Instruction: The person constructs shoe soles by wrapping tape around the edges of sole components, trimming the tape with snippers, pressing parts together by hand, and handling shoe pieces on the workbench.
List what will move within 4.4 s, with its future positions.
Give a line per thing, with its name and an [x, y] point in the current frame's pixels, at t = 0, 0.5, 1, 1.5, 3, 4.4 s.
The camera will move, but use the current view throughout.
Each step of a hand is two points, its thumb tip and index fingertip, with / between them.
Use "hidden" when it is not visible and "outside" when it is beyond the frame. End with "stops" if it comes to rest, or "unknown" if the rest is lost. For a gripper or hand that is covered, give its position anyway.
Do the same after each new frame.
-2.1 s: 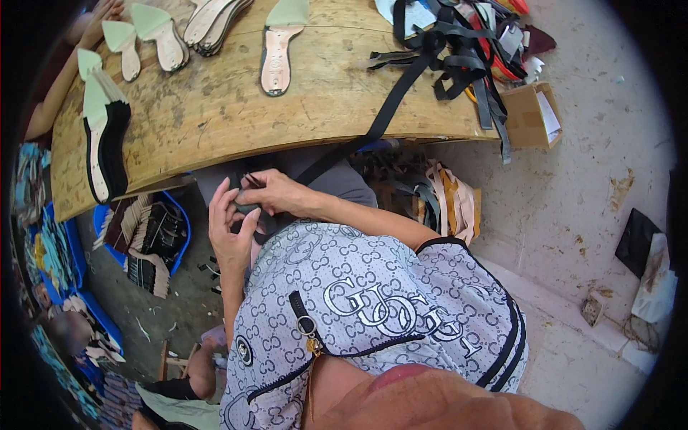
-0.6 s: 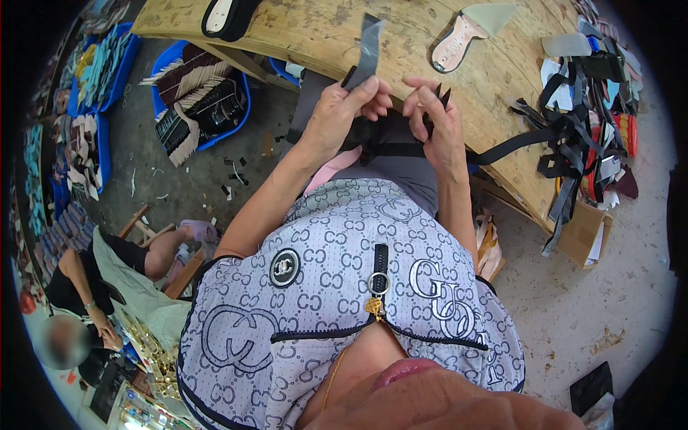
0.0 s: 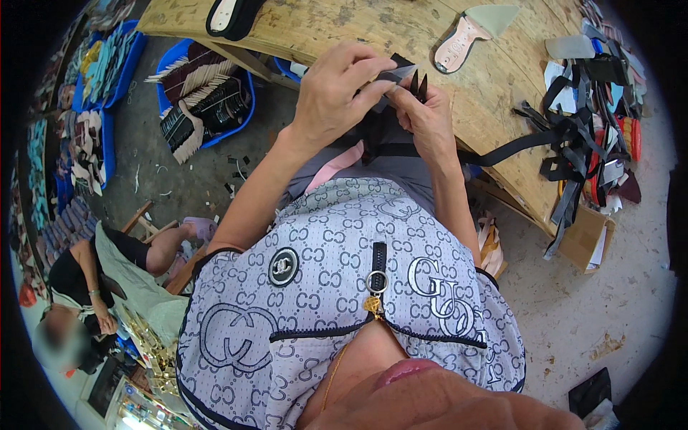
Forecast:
black thread snippers: [418, 90] [433, 91] [558, 103] [604, 130] [628, 172] [420, 145]
long black tape strip: [396, 149] [404, 150] [472, 71] [478, 81] [485, 133] [458, 116]
clear tape backing film: [398, 74] [403, 110] [340, 90] [298, 100] [309, 140] [371, 99]
left hand: [384, 85]/[384, 67] [392, 103]/[393, 94] [264, 113]/[266, 113] [207, 132]/[208, 131] [186, 153]/[182, 150] [377, 100]/[386, 116]
right hand: [392, 90]/[396, 101] [416, 79]/[408, 91] [570, 84]/[562, 86] [615, 119]/[607, 115] [642, 162]/[635, 156] [411, 130]/[408, 143]

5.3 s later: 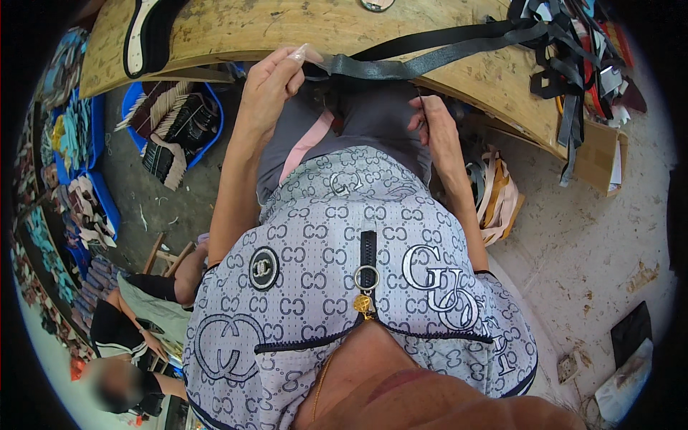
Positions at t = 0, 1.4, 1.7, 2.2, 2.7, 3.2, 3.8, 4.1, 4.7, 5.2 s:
black thread snippers: [420, 107] [394, 95] [424, 105] [422, 83] [438, 101] [402, 139] [516, 92] [546, 83] [506, 73] [471, 69]
long black tape strip: [414, 68] [406, 56] [404, 70] [375, 72] [431, 71] [423, 90] [352, 76] [354, 59] [361, 85] [384, 74]
clear tape backing film: [310, 56] [301, 81] [301, 84] [260, 67] [279, 98] [279, 98] hidden hidden hidden hidden
left hand: [298, 56]/[320, 59] [281, 89]/[297, 90] [283, 90]/[290, 85] [244, 78]/[255, 76] [393, 93]/[387, 93] [381, 112]/[379, 109] [226, 145]/[222, 145] [195, 182]/[195, 189] [239, 153]/[229, 142] [334, 102]/[333, 109]
right hand: [433, 98]/[412, 109] [401, 69]/[392, 81] [400, 101]/[399, 97] [412, 88]/[408, 70] [423, 103]/[424, 79] [403, 111]/[390, 111] [456, 124]/[450, 123] [556, 57]/[543, 56] [505, 5]/[516, 17] [465, 73]/[458, 52]

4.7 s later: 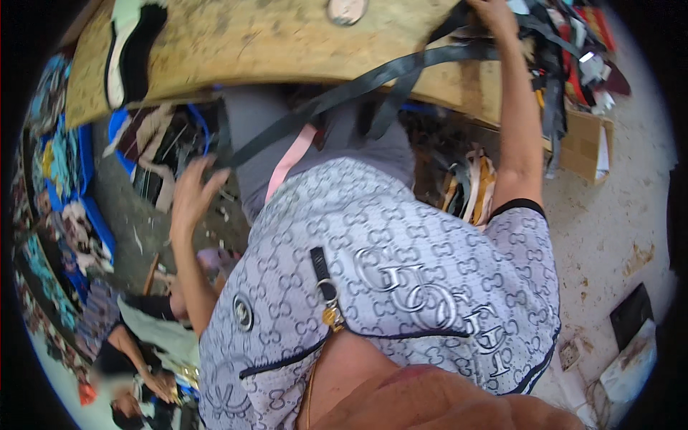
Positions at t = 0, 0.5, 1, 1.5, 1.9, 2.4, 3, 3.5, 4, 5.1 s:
black thread snippers: [475, 70] [439, 70] [448, 71] [457, 72] [439, 92] [401, 108] [619, 148] [550, 91] [360, 31] hidden
long black tape strip: [333, 97] [351, 85] [338, 87] [374, 79] [388, 84] [370, 96] [442, 59] [608, 204] [433, 84] [363, 10]
pink sole with pointed pale green toe: [347, 10] [347, 10] [347, 10] [347, 10] [347, 10] [347, 10] [347, 10] outside [283, 68] [263, 44]
left hand: [221, 175]/[211, 164] [303, 119]/[304, 125] [224, 130]/[243, 118] [363, 107]/[351, 59] [390, 71]/[397, 74] [373, 96]/[377, 100] outside outside [286, 18]/[295, 20] [286, 36]/[312, 63]
right hand: [472, 0]/[485, 11] [433, 75]/[424, 55] [555, 25]/[556, 16] [432, 75]/[439, 77] [445, 66]/[414, 70] [395, 86]/[390, 84] [621, 130]/[625, 130] [660, 253]/[664, 224] [343, 12]/[343, 17] [354, 41]/[347, 48]

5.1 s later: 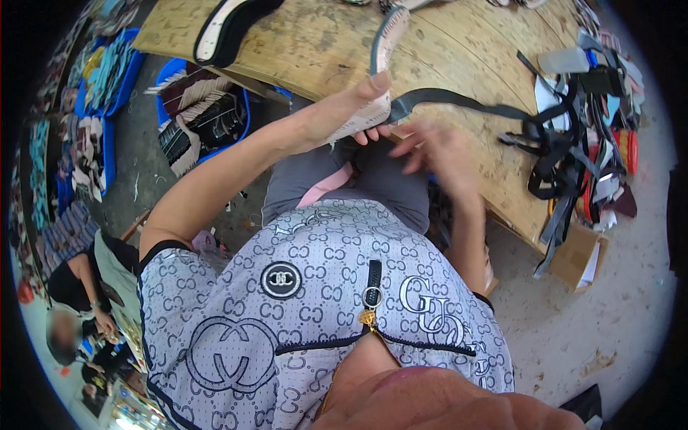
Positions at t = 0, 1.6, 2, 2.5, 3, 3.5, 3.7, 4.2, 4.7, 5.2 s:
black thread snippers: hidden [451, 116] [456, 141] [463, 150] [460, 148] [460, 150] [455, 145] [453, 142] [447, 72] [487, 152]
long black tape strip: [451, 98] [452, 89] [462, 107] [472, 120] [470, 119] [466, 117] [459, 109] [458, 105] [464, 107] [458, 137]
pink sole with pointed pale green toe: [374, 91] [391, 151] [391, 176] [385, 186] [384, 189] [383, 189] [380, 193] [387, 196] [348, 124] [352, 146]
left hand: [389, 91]/[391, 119] [386, 192]/[400, 153] [381, 207]/[399, 175] [370, 177]/[378, 166] [368, 182]/[373, 172] [352, 180]/[361, 172] [372, 162]/[364, 178] [378, 195]/[366, 193] [409, 151]/[389, 84] [389, 182]/[405, 123]
right hand: [432, 118]/[423, 119] [433, 106]/[420, 110] [442, 132]/[437, 139] [461, 139]/[449, 140] [454, 135]/[441, 136] [450, 136]/[438, 136] [447, 134]/[432, 135] [443, 129]/[428, 132] [435, 55]/[400, 44] [493, 131]/[469, 129]

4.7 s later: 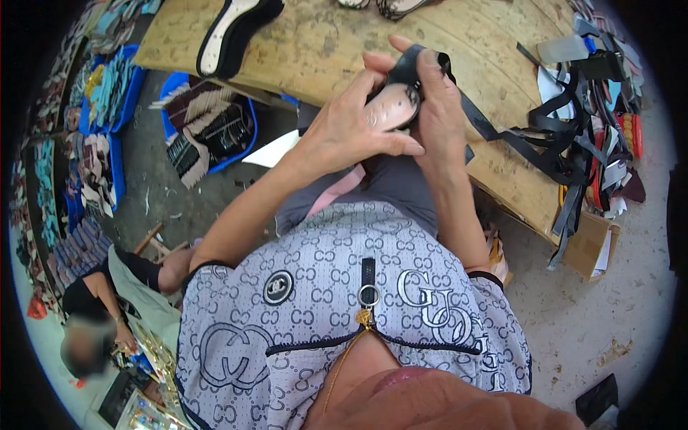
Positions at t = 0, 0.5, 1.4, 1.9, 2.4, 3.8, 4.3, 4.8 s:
black thread snippers: [444, 69] [491, 147] [457, 169] [446, 111] [488, 117] [467, 156] [423, 117] hidden
long black tape strip: [464, 103] [461, 133] [496, 150] [486, 95] [473, 100] [483, 110] stops
pink sole with pointed pale green toe: [349, 129] [354, 150] [413, 153] [422, 74] [446, 157] [416, 158] [399, 101] [364, 50]
left hand: [414, 151]/[389, 85] [396, 183]/[408, 123] [430, 74]/[429, 61] [375, 53]/[369, 41] [421, 189]/[425, 133] [409, 159]/[400, 154] [382, 78]/[375, 87] [370, 54]/[377, 52]
right hand: [431, 53]/[396, 45] [495, 125]/[471, 124] [446, 143]/[435, 129] [411, 109]/[447, 59] [465, 104]/[468, 113] [451, 141]/[439, 141] [407, 106]/[401, 117] [385, 120]/[393, 110]

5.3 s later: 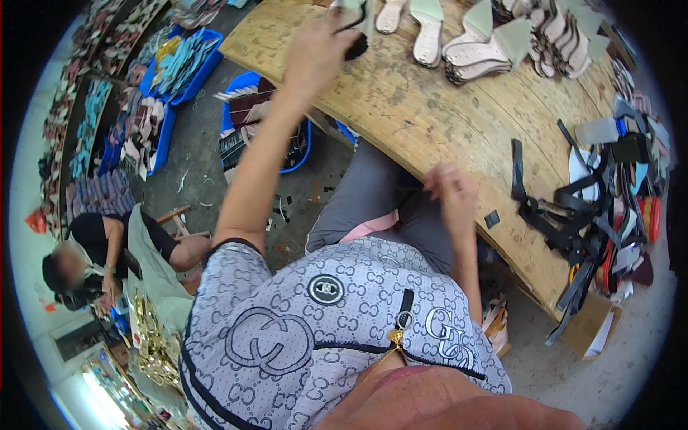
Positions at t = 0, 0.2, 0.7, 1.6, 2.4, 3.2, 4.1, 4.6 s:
black thread snippers: hidden hidden [465, 123] hidden hidden hidden [543, 243] [534, 232]
long black tape strip: [518, 183] [521, 162] [526, 192] [488, 169] hidden hidden hidden hidden
pink sole with pointed pale green toe: [350, 16] [330, 31] [348, 35] stops
shorter black tape strip: hidden hidden hidden hidden [570, 221] [522, 184] [468, 220] [479, 196]
left hand: [356, 37]/[337, 10] [335, 54]/[311, 34] [401, 112]/[401, 65] [375, 171]/[377, 164] [243, 233]/[240, 239] [492, 201]/[500, 211] [431, 253]/[414, 245] [489, 196]/[501, 192]
right hand: [442, 169]/[433, 179] [515, 159]/[525, 161] [460, 125]/[475, 117] [582, 174]/[589, 176] [599, 225]/[608, 217] [525, 207]/[519, 201] [536, 229]/[534, 223] [534, 216]/[535, 206]

